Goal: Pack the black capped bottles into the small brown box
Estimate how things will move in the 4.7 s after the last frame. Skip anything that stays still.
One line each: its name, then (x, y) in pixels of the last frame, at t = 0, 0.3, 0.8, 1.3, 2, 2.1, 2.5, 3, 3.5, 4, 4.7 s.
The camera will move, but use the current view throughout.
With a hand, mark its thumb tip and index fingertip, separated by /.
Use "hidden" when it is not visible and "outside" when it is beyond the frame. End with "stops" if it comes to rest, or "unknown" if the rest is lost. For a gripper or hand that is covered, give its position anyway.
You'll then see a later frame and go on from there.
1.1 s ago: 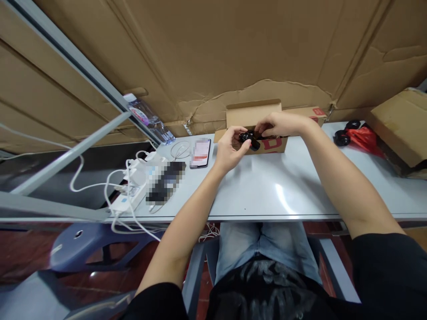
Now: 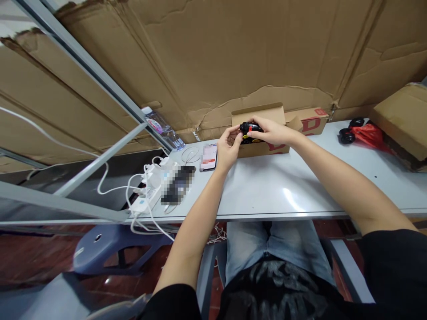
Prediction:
black capped bottle: (250, 128) (251, 124) (256, 121) (258, 120) (260, 122) (261, 124) (265, 130) (269, 128) (272, 130) (272, 129) (268, 130)
left hand: (242, 133)/(241, 126) (241, 134)/(239, 124) (229, 131)/(227, 130) (232, 136)/(228, 133) (234, 136)/(232, 129) (234, 135)/(228, 126) (237, 135)/(228, 121) (242, 145)/(231, 132) (241, 151)/(230, 135) stops
right hand: (247, 135)/(246, 128) (247, 130)/(246, 124) (250, 128)/(249, 122) (254, 124)/(251, 121) (257, 128)/(254, 122) (257, 130)/(253, 125) (258, 134)/(263, 132) (265, 133)/(264, 128) (267, 134)/(268, 127) (269, 134)/(267, 128) (264, 134)/(264, 130)

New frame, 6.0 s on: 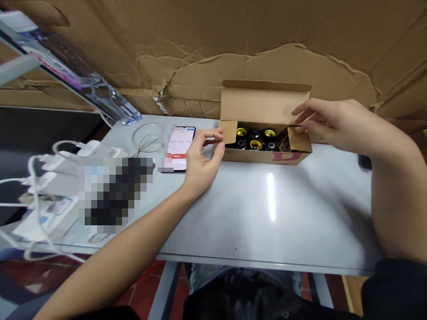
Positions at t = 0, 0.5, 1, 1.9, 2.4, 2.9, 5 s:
small brown cardboard box: (265, 135) (265, 135) (264, 142) (247, 146) (241, 141) (242, 133) (229, 109)
small brown cardboard box: (340, 123) (340, 123) (340, 123) (340, 123) (316, 122) (342, 113) hidden
left hand: (223, 142)/(223, 139) (224, 146)/(230, 139) (226, 149)/(219, 128) (234, 159)/(238, 143) (229, 149)/(233, 135) (233, 140)/(233, 126) (248, 148)/(250, 137)
right hand: (306, 126)/(292, 118) (290, 138)/(297, 77) (291, 144)/(284, 127) (267, 167)/(253, 138) (295, 130)/(296, 104) (324, 122)/(320, 89) unknown

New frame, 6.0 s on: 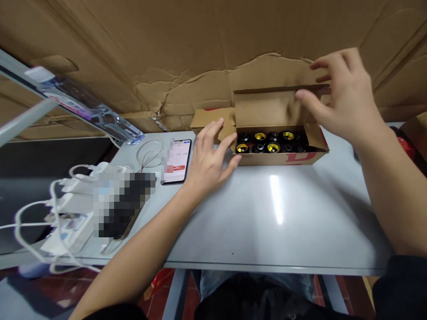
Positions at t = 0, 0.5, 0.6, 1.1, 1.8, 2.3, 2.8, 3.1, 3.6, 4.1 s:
black capped bottle: (243, 148) (243, 148) (243, 148) (243, 148) (242, 142) (244, 145) (243, 136) (255, 127) (231, 159) (243, 177)
left hand: (238, 156)/(239, 135) (236, 157)/(236, 139) (236, 158)/(237, 139) (235, 150)/(238, 145) (238, 146)/(246, 142) (241, 145)/(243, 146) (234, 132)/(237, 132) (254, 128)/(238, 122) (233, 177)/(233, 138) (252, 182)/(246, 168)
right hand: (302, 97)/(306, 72) (305, 136)/(292, 101) (312, 131)/(298, 98) (316, 144)/(309, 134) (288, 149)/(294, 143) (298, 150)/(297, 146) (289, 144)/(290, 130) (294, 152)/(292, 141) (300, 151)/(297, 140) (312, 142)/(304, 126)

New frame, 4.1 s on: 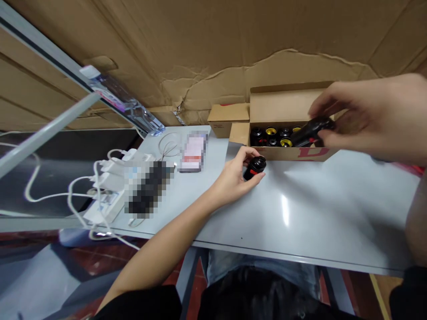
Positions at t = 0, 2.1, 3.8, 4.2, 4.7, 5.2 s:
black capped bottle: (311, 132) (271, 164) stops
black capped bottle: hidden hidden hidden (285, 139) (274, 148) (264, 167)
black capped bottle: hidden hidden (303, 133) (308, 128) (298, 139) (294, 162)
left hand: (262, 173)/(257, 159) (264, 168)/(263, 152) (255, 182)/(260, 171) (271, 157)/(275, 137) (281, 154)/(284, 137) (266, 171)/(280, 158)

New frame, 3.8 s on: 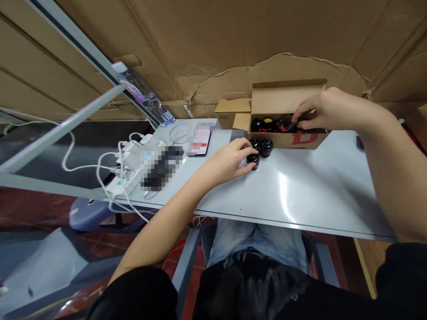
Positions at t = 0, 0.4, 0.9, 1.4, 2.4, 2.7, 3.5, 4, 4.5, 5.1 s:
black capped bottle: hidden (279, 124) (269, 130) (261, 147) (264, 157) stops
black capped bottle: (296, 123) (298, 116) (289, 124) (287, 146) (281, 147) stops
black capped bottle: hidden hidden hidden hidden hidden hidden hidden (305, 119) (285, 163) (282, 161)
black capped bottle: hidden hidden hidden hidden hidden hidden hidden hidden (260, 124) (303, 138)
left hand: (253, 163)/(258, 155) (267, 141)/(271, 124) (275, 136)/(278, 123) (262, 152)/(275, 141) (259, 160)/(272, 158) (266, 154)/(264, 147) (258, 119)/(255, 123) (252, 126)/(258, 120) (253, 126)/(256, 118) (283, 134)/(292, 122)
right hand: (292, 123)/(294, 123) (305, 124)/(302, 120) (287, 134)/(283, 126) (288, 149)/(283, 138) (281, 146)/(276, 140) (309, 126)/(299, 128) (304, 124)/(299, 134) (307, 129)/(289, 123) (284, 173)/(273, 162) (290, 178)/(278, 174)

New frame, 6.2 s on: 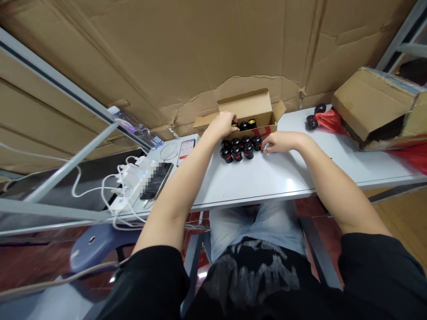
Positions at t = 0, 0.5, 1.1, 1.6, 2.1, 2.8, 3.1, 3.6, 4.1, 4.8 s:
black capped bottle: (236, 124) (233, 118) (257, 130) (259, 151) stops
black capped bottle: hidden hidden hidden (243, 123) (249, 116) (267, 138) stops
black capped bottle: (252, 124) (252, 124) (252, 124) (252, 124) (252, 123) (253, 121) (253, 121) (257, 110) (273, 127) (269, 145)
left hand: (237, 131)/(236, 125) (231, 119)/(230, 114) (256, 140)/(249, 130) (246, 130)/(245, 124) (246, 117)/(245, 107) (262, 124)/(262, 119) (255, 128)/(253, 123) (257, 108)/(248, 111) (226, 129)/(219, 137) (231, 163)/(227, 147)
right hand: (266, 151)/(262, 153) (257, 131)/(256, 132) (255, 130)/(255, 124) (260, 150)/(257, 147) (273, 117)/(268, 119) (273, 117)/(269, 116) (274, 119)/(269, 121) (260, 123)/(264, 99) (266, 134)/(268, 123) (267, 152)/(271, 139)

